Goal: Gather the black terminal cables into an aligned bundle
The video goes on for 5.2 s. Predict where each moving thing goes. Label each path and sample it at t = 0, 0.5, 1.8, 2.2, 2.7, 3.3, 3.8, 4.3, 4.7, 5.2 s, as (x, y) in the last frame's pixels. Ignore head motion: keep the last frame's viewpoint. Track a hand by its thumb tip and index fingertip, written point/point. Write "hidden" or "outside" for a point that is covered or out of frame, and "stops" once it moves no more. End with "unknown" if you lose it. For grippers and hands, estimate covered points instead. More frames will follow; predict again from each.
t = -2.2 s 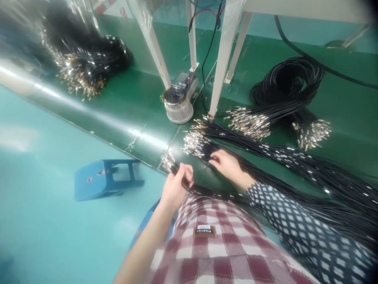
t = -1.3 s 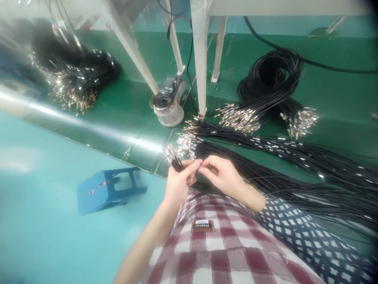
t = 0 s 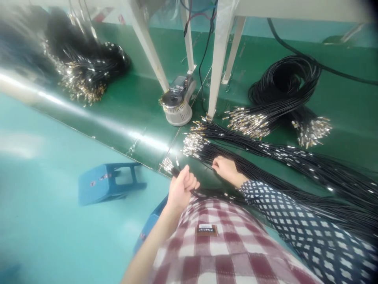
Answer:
bundle of black terminal cables: (175, 172) (183, 165) (180, 173) (174, 177) (179, 169) (183, 172) (178, 175) (188, 165) (187, 167) (185, 169)
single black terminal cable: (211, 166) (223, 171) hidden hidden hidden hidden hidden hidden hidden hidden
single black terminal cable: hidden hidden hidden (212, 169) (227, 175) (231, 179) hidden hidden hidden hidden
single black terminal cable: hidden hidden hidden hidden hidden hidden (212, 166) (224, 178) (230, 188) (223, 174)
left hand: (188, 166)/(185, 184) (205, 164)/(203, 158) (199, 168)/(203, 168) (184, 168)/(185, 189) (194, 167)/(194, 166) (199, 168)/(202, 170) (193, 168)/(191, 178) (210, 168)/(206, 161) (212, 169)/(206, 170) (209, 168)/(202, 171)
right hand: (213, 166)/(214, 167) (224, 177)/(225, 179) (205, 184)/(212, 196) (213, 172)/(216, 172) (228, 185)/(231, 188) (232, 197)/(235, 200) (214, 166)/(215, 167) (227, 182)/(225, 186) (234, 191)/(234, 199) (227, 184)/(225, 185)

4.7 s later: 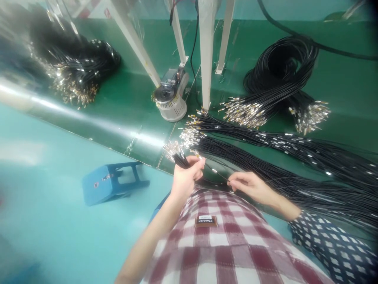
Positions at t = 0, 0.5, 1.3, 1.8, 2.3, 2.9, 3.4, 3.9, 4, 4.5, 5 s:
bundle of black terminal cables: (181, 161) (179, 163) (181, 162) (172, 170) (177, 160) (180, 161) (180, 166) (177, 164) (177, 165) (172, 170) (181, 162)
single black terminal cable: (226, 179) (219, 166) hidden hidden hidden hidden hidden hidden hidden hidden hidden
single black terminal cable: hidden hidden hidden (211, 159) (225, 168) (229, 179) (204, 162) (226, 169) (221, 168) hidden hidden
single black terminal cable: hidden hidden hidden hidden hidden hidden hidden hidden hidden (208, 160) (221, 174)
left hand: (206, 162)/(200, 163) (203, 161)/(197, 164) (202, 159)/(203, 157) (182, 162)/(186, 180) (191, 153)/(192, 149) (200, 157)/(204, 156) (202, 162)/(203, 160) (193, 159)/(200, 162) (194, 160)/(200, 163) (182, 161)/(183, 181) (202, 160)/(201, 154)
right hand: (230, 182)/(231, 190) (224, 175)/(222, 176) (206, 172)/(206, 181) (213, 159)/(213, 160) (229, 177)/(230, 180) (234, 187)/(236, 192) (204, 168)/(206, 172) (235, 191)/(234, 187) (227, 188)/(224, 184) (209, 164)/(211, 163) (224, 176)/(229, 181)

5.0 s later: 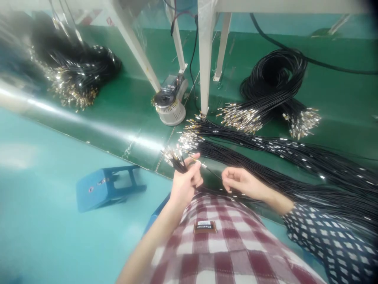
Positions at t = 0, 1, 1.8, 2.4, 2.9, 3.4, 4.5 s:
bundle of black terminal cables: (180, 166) (176, 168) (176, 170) (172, 170) (180, 165) (179, 166) (176, 168)
single black terminal cable: hidden hidden hidden (207, 158) (225, 167) (221, 175) hidden
left hand: (201, 164)/(199, 158) (202, 167)/(197, 172) (193, 165)/(197, 171) (186, 164)/(181, 183) (200, 164)/(200, 155) (202, 161)/(201, 163) (193, 162)/(198, 163)
right hand: (222, 179)/(227, 184) (231, 184)/(228, 181) (203, 164)/(206, 174) (210, 159)/(210, 160) (228, 172)/(228, 174) (223, 178)/(223, 180) (203, 177)/(204, 185)

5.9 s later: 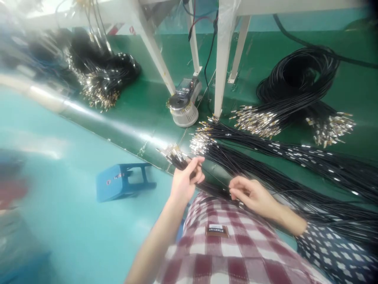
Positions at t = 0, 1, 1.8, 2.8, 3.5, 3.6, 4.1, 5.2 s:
bundle of black terminal cables: (181, 163) (177, 171) (176, 171) (176, 171) (181, 170) (180, 172) (181, 169) (185, 167)
single black terminal cable: hidden hidden hidden hidden hidden (220, 160) (228, 171) (209, 167)
left hand: (196, 158)/(201, 160) (194, 164)/(197, 163) (190, 165)/(198, 165) (188, 164)/(189, 184) (198, 167)/(202, 174) (195, 167)/(197, 180) (197, 164)/(199, 161) (202, 164)/(208, 165)
right hand: (231, 190)/(231, 192) (228, 183)/(227, 182) (242, 197)/(242, 193) (230, 162)/(233, 161) (211, 169)/(213, 171) (220, 164)/(222, 164) (230, 175)/(232, 176) (212, 176)/(213, 181)

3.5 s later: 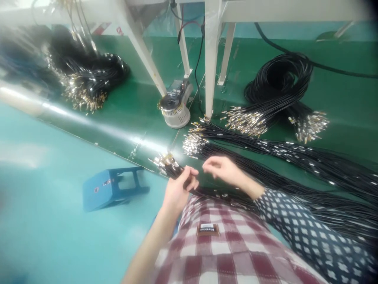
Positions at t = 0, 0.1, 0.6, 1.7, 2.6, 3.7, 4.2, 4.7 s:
single black terminal cable: hidden (213, 160) (221, 169) (202, 166) hidden hidden hidden hidden
left hand: (191, 166)/(195, 173) (188, 167)/(190, 180) (190, 163)/(192, 161) (194, 163)/(201, 165) (185, 162)/(188, 182) (189, 162)/(193, 160) (191, 164)/(198, 163) (196, 164)/(201, 164)
right hand: (204, 168)/(206, 170) (213, 163)/(215, 163) (222, 173)/(224, 174) (205, 175)/(206, 180) (219, 159)/(220, 158) (238, 200)/(238, 202) (235, 194)/(235, 197) (208, 179)/(209, 184)

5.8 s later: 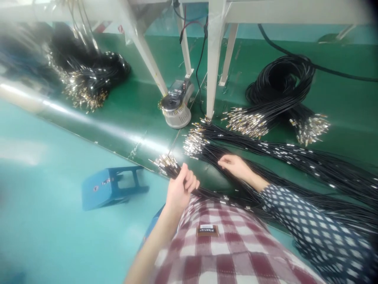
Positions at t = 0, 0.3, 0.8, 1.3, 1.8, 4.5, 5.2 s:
bundle of black terminal cables: (172, 171) (177, 167) (182, 168) (181, 166) (181, 165) (175, 171) (184, 159)
single black terminal cable: (218, 163) (229, 180) (225, 186) hidden hidden hidden hidden
left hand: (186, 163)/(189, 178) (191, 161)/(194, 156) (201, 166)/(203, 160) (198, 163)/(203, 162) (197, 159)/(201, 163) (187, 164)/(191, 171) (200, 158)/(202, 154)
right hand: (219, 163)/(221, 167) (232, 185)/(236, 192) (228, 192)/(232, 199) (211, 182)/(211, 186) (218, 191)/(218, 195) (213, 165)/(212, 161) (240, 180)/(235, 181)

